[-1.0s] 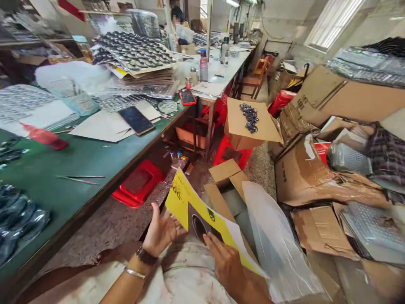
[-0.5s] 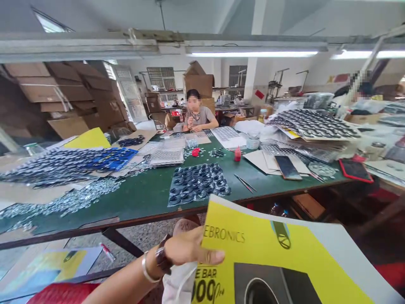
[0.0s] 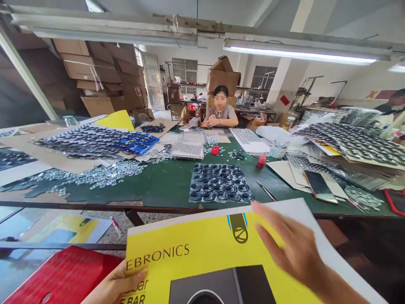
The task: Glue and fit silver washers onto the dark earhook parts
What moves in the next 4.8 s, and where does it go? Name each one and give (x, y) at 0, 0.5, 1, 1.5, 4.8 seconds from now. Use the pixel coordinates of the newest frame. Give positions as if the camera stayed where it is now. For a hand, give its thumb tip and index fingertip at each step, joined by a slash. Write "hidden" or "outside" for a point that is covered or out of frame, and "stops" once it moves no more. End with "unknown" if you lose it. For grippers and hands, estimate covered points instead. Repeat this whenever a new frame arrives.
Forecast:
yellow printed cardboard sheet: (221, 266) (214, 274) (216, 260) (226, 239) hidden
clear plastic sheet of dark earhooks: (219, 183) (223, 188) (208, 183) (231, 234) (206, 180)
left hand: (148, 272)/(155, 263) (153, 264)/(161, 250) (154, 242)/(162, 232) (165, 227)/(177, 226) unknown
right hand: (257, 231)/(251, 209) (205, 207)/(204, 195) (211, 184)/(206, 181) (253, 209)/(242, 204) (273, 170)/(273, 171)

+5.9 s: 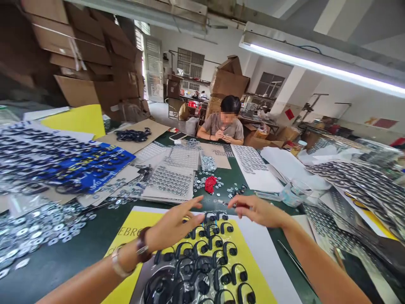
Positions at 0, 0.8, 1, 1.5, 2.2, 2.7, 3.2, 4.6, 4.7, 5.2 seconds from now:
thin brown tweezers: (233, 203) (242, 193) (211, 186) (164, 176) (156, 198) (168, 226) (168, 249) (169, 182) (169, 188) (167, 237)
small silver washer: hidden hidden hidden hidden (134, 212) (141, 245) (143, 258) hidden hidden hidden
small silver washer: hidden hidden hidden hidden hidden hidden hidden (153, 193) (151, 201) (136, 256)
left hand: (201, 219)/(203, 198) (216, 212)/(217, 202) (180, 221)/(185, 217) (143, 205)/(145, 190) (129, 212)/(144, 207) (136, 249)/(146, 241) (141, 261)/(151, 251) (151, 195)/(158, 191) (149, 202)/(157, 198) (136, 261)/(145, 250)
right hand: (238, 208)/(230, 208) (230, 192)/(227, 194) (202, 187)/(200, 193) (154, 177)/(156, 186) (144, 202)/(138, 207) (159, 228)/(151, 236) (151, 259)/(137, 266) (160, 182)/(158, 189) (161, 189)/(157, 195) (153, 244)/(139, 253)

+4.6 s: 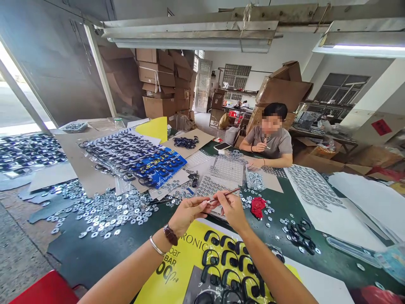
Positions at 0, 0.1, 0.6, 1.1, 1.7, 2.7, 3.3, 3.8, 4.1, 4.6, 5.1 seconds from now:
thin brown tweezers: (226, 194) (226, 201) (231, 259) (267, 230) (233, 194) (237, 212) (266, 199) (244, 200) (240, 195) (239, 194) (242, 189)
small silver washer: (209, 201) (208, 209) (199, 264) hidden hidden hidden hidden hidden hidden hidden hidden
left hand: (209, 203)/(211, 199) (208, 210)/(211, 206) (199, 269)/(203, 259) (192, 233)/(196, 229) (207, 196)/(204, 195) (215, 220)/(217, 216) (205, 206)/(204, 202) (211, 192)/(207, 192) (201, 186)/(196, 185) (201, 186)/(199, 187) (202, 181)/(199, 181)
right hand: (219, 193)/(213, 198) (219, 201)/(213, 205) (216, 260)/(204, 264) (254, 231)/(245, 232) (228, 191)/(224, 197) (229, 210)/(222, 215) (257, 196)/(249, 200) (242, 200)/(240, 205) (237, 197)/(239, 198) (241, 199)/(241, 202) (244, 195)/(242, 197)

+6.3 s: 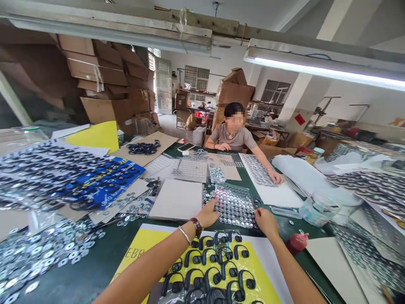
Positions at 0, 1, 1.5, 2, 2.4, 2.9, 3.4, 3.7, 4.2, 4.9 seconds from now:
thin brown tweezers: (258, 209) (224, 192) (238, 201) (194, 206) (191, 235) (196, 238) (189, 241) (187, 242) (187, 238) (180, 247)
clear sheet of silver washers: (235, 207) (216, 200) stops
plain grey cardboard square: (178, 199) (198, 190) (235, 210) (242, 212) stops
small silver washer: hidden hidden hidden hidden (167, 259) (180, 247) (175, 249) (175, 250) (175, 249) (172, 252)
left hand: (221, 211)/(220, 204) (167, 196)/(170, 186) unknown
right hand: (256, 211)/(256, 215) (215, 194)/(216, 196) (236, 202)/(239, 203) (187, 206)/(188, 211) (186, 231)/(184, 239) (190, 238)/(186, 248) (182, 243)/(179, 249) (179, 245)/(177, 247) (178, 239)/(178, 248) (174, 250)/(175, 254)

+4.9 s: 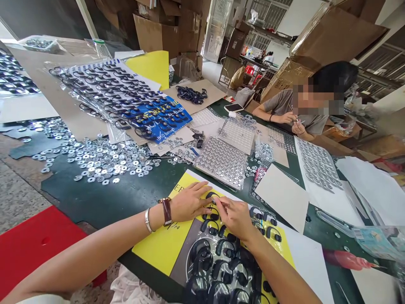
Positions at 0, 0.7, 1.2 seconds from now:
thin brown tweezers: (223, 201) (240, 171) (243, 194)
left hand: (212, 213)/(215, 201) (228, 214)/(220, 210) (223, 206)/(222, 192)
right hand: (218, 201)/(215, 203) (235, 167)/(230, 174) (237, 189)/(228, 194)

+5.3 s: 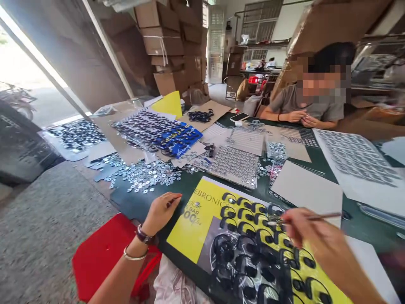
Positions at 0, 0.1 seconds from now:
thin brown tweezers: (310, 218) (247, 207)
right hand: (268, 215)/(269, 220) (238, 209)/(236, 218)

